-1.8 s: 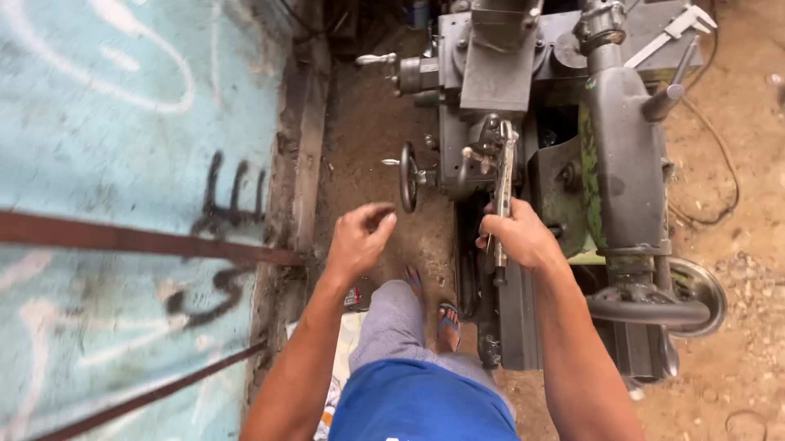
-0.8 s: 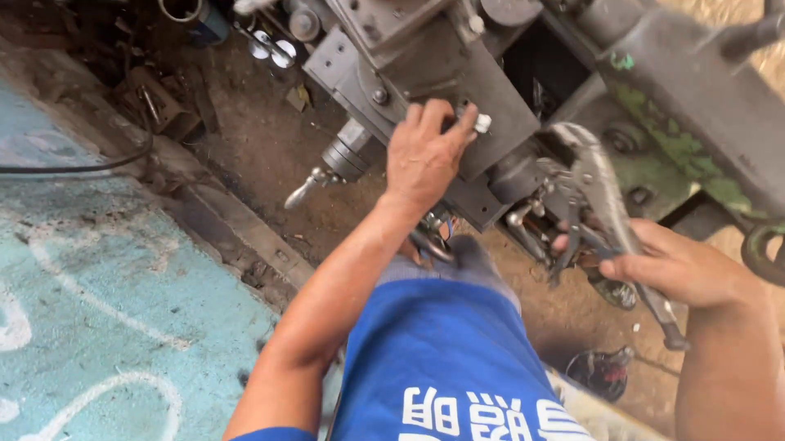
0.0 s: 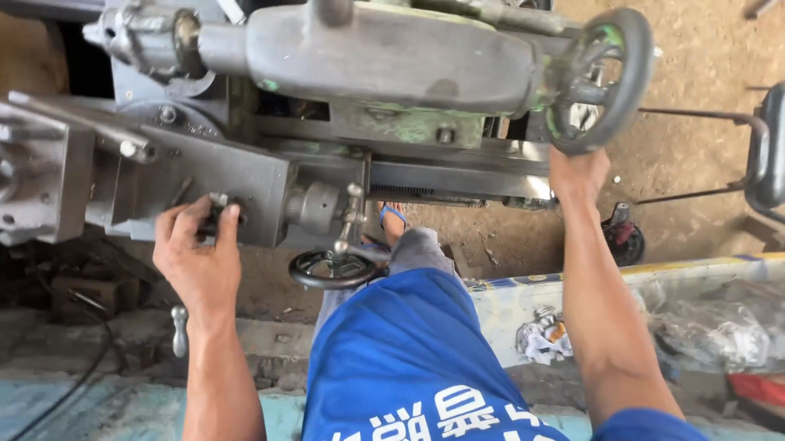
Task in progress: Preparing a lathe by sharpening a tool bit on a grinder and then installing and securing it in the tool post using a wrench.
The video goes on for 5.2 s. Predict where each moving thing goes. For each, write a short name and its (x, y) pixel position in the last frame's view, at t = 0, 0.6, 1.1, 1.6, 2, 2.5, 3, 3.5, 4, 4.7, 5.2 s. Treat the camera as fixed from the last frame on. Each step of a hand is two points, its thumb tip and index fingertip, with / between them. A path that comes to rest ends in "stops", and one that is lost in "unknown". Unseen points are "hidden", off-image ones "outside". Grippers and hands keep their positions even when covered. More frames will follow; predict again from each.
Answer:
locking pliers: (517, 173) (561, 142) stops
small metal clamp block with bolt: (218, 211) (205, 205) (198, 212) (172, 256) (178, 254) (178, 252) (193, 251) (193, 250) (196, 250) (192, 250) (178, 251)
chrome ball crank handle: (180, 328) (180, 328) (180, 328) (180, 328) (180, 328) (180, 328) (224, 296) (220, 307) (202, 309) (216, 297) (205, 295)
left hand: (231, 208)/(209, 202) (213, 218)/(176, 197) (172, 273)/(167, 259) (147, 257)/(161, 251) (178, 257)/(185, 246) (174, 258)/(183, 251) (191, 255)/(197, 247) (190, 254)/(196, 248) (202, 255)/(207, 249) (197, 254)/(200, 249) (185, 257)/(189, 248)
right hand: (551, 144)/(567, 142) (525, 176)/(536, 168) (203, 208)/(196, 188) (189, 253)/(198, 250) (185, 261)/(193, 252) (178, 303)/(201, 301) (217, 313)/(227, 327) (201, 315)/(215, 330) (185, 314)/(200, 332) (174, 301)/(190, 315) (164, 307)/(161, 329)

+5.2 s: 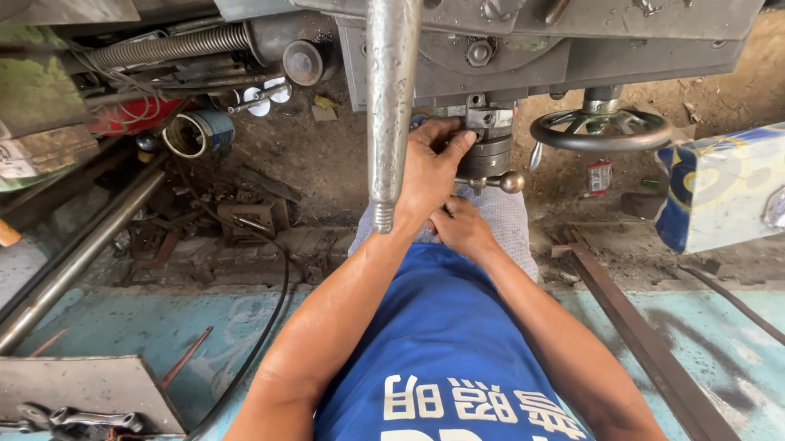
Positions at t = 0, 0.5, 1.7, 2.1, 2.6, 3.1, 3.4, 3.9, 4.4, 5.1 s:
chrome ball crank handle: (483, 184) (474, 182) (443, 187) (451, 193) (464, 184) (466, 192) stops
long steel tool post lever: (390, 104) (390, 104) (390, 104) (390, 104) (390, 104) outside (426, 67) outside hidden hidden
dark steel tool bit: (556, 11) (556, 11) (556, 11) (556, 11) (556, 11) (556, 11) (556, 11) (556, 11) (556, 11) (542, 167)
left hand: (474, 132)/(461, 122) (478, 191)/(454, 170) (472, 158)/(463, 173) (498, 167)/(480, 193) (495, 180)/(452, 185) (542, 14)/(462, 58) outside/(385, 53) outside unknown
right hand: (428, 205)/(431, 231) (536, 169)/(528, 176) (539, 132)/(577, 91) (523, 131)/(504, 165) (526, 116)/(510, 133) (537, 124)/(533, 150) (662, 152)/(640, 179) (574, 203)/(558, 234) (646, 63)/(670, 123) (558, 194)/(567, 193)

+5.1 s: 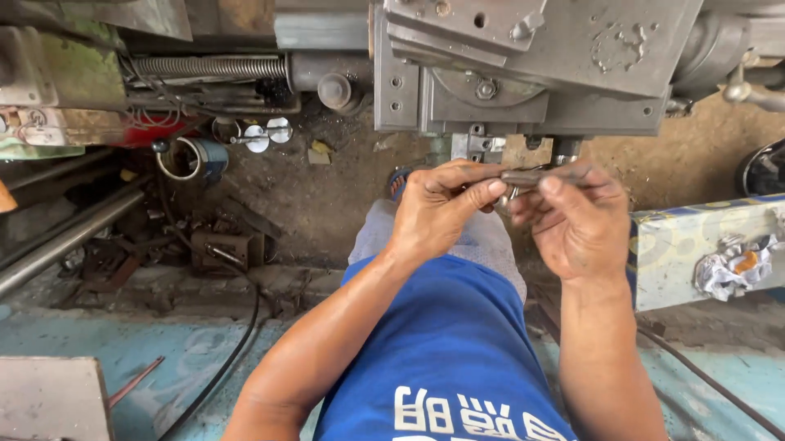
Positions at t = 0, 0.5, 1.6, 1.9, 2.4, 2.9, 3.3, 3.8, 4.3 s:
dark steel tool bit: (525, 178) (499, 179) (478, 183) (477, 198) (476, 202) (546, 197) (613, 235) outside outside
left hand: (502, 184)/(501, 166) (483, 173)/(487, 160) (461, 169)/(473, 161) (457, 187)/(468, 179) (472, 189)/(472, 188) (562, 194)/(565, 184) (683, 245)/(674, 228) outside outside
right hand: (542, 181)/(548, 182) (505, 199)/(503, 198) (480, 200)/(488, 195) (481, 208)/(480, 210) (490, 211)/(483, 214) (573, 219)/(552, 224) (650, 259)/(642, 259) outside outside

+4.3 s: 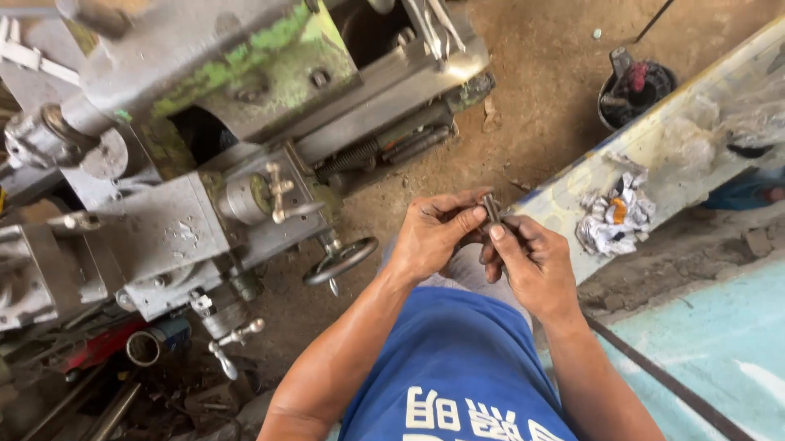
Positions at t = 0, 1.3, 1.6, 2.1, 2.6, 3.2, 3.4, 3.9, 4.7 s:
dark steel tool bit: (492, 209) outside outside outside outside outside outside outside hidden
left hand: (493, 214)/(492, 197) outside outside outside outside outside outside outside outside
right hand: (495, 226)/(485, 238) outside unknown

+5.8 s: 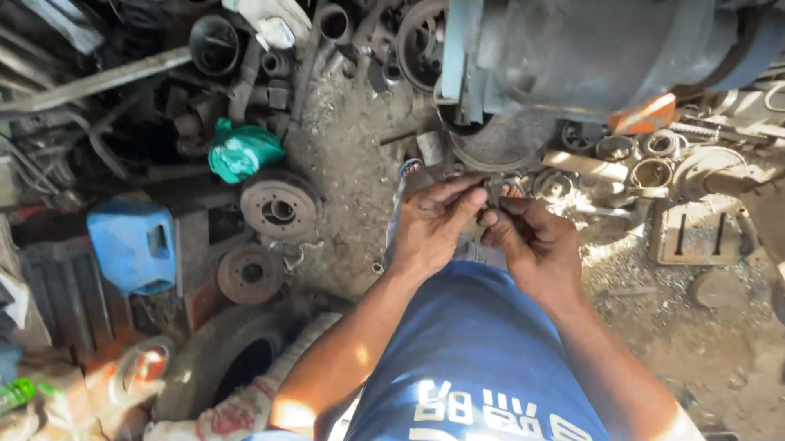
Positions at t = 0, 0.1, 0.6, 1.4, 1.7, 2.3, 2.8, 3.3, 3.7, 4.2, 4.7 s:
dark steel tool bit: (493, 194) (462, 183) (392, 118) (394, 92) (403, 86) (420, 88) (421, 86) (422, 86) (422, 87) (397, 87) (393, 95)
left hand: (482, 188)/(478, 171) (446, 174)/(445, 157) (384, 113)/(389, 102) (386, 93)/(397, 85) (395, 89)/(404, 75) (412, 89)/(423, 78) (415, 87)/(425, 78) (418, 87)/(425, 79) (418, 88)/(425, 80) (387, 75)/(403, 66) (381, 79)/(400, 75)
right hand: (488, 214)/(491, 215) (458, 202)/(463, 202) (378, 132)/(386, 138) (381, 106)/(383, 106) (387, 98)/(395, 89) (399, 96)/(405, 94) (402, 94)/(398, 99) (405, 96)/(397, 101) (406, 97)/(399, 99) (391, 102)/(398, 98) (390, 106)/(398, 111)

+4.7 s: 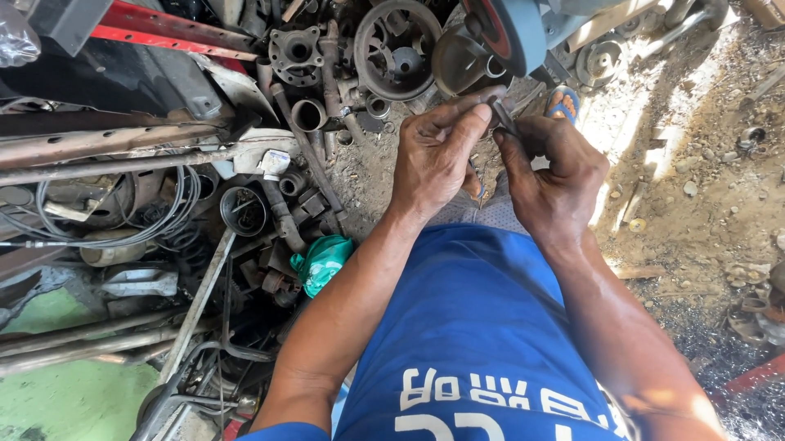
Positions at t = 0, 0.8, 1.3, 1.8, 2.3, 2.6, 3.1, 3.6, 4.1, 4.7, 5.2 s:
dark steel tool bit: (503, 116) (504, 110) (512, 91) (518, 82) (517, 81) (514, 95) (506, 91) (515, 80) (518, 77) (519, 78) (500, 97)
left hand: (488, 113)/(496, 93) (497, 113)/(498, 88) (506, 90)/(500, 77) (513, 83)/(508, 70) (514, 81)/(511, 70) (505, 91)/(503, 81) (497, 92)/(496, 78) (515, 80)/(507, 72) (520, 68)/(511, 64) (521, 78)/(511, 71) (489, 100)/(495, 80)
right hand: (500, 128)/(516, 125) (500, 131)/(508, 127) (504, 115)/(499, 111) (509, 105)/(498, 120) (511, 105)/(503, 101) (505, 116)/(510, 107) (507, 112)/(506, 99) (513, 104)/(509, 92) (516, 101)/(511, 89) (519, 102)/(510, 93) (498, 116)/(504, 103)

